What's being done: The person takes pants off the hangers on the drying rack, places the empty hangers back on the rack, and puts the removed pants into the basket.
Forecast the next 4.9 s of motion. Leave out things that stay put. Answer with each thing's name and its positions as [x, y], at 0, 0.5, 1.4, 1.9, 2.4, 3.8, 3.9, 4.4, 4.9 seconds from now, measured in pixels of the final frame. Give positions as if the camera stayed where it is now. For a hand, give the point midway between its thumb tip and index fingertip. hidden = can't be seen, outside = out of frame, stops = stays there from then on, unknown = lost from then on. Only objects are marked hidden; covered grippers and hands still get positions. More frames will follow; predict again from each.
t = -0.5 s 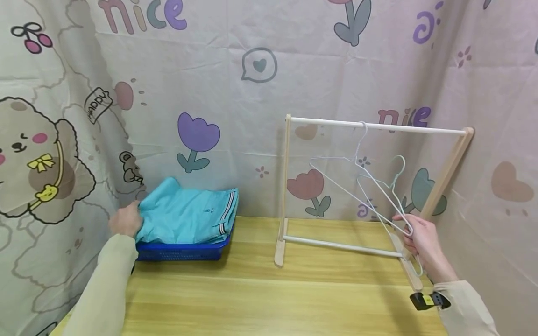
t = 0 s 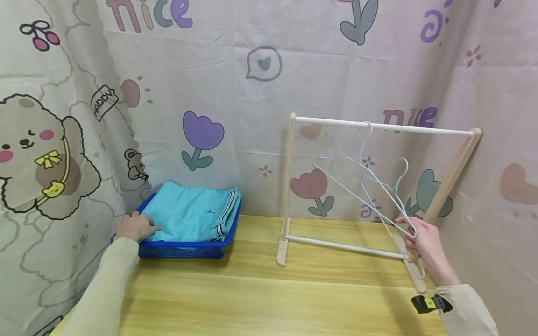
pale green wire hanger: [394, 214] [393, 213] [394, 215] [396, 213] [394, 213] [399, 206] [399, 206] [407, 198] [416, 186]
left hand: [146, 226] [157, 234] [166, 237] [169, 234] [188, 223] [269, 202] [271, 201] [279, 192] [283, 194]
right hand: [399, 220] [398, 221] [398, 222] [400, 222] [399, 220] [404, 213] [404, 212] [410, 207] [418, 195]

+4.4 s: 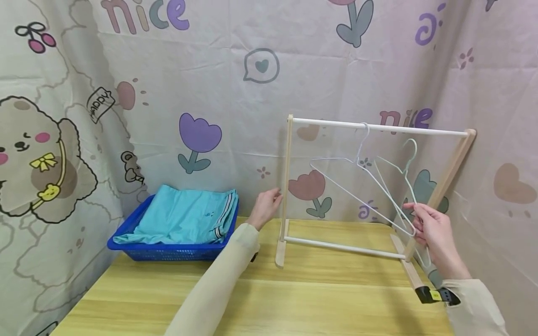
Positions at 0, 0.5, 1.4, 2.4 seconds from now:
pale green wire hanger: [403, 198] [412, 186] [418, 179] [415, 184]
right hand: [407, 207] [415, 195] [420, 180] [415, 180]

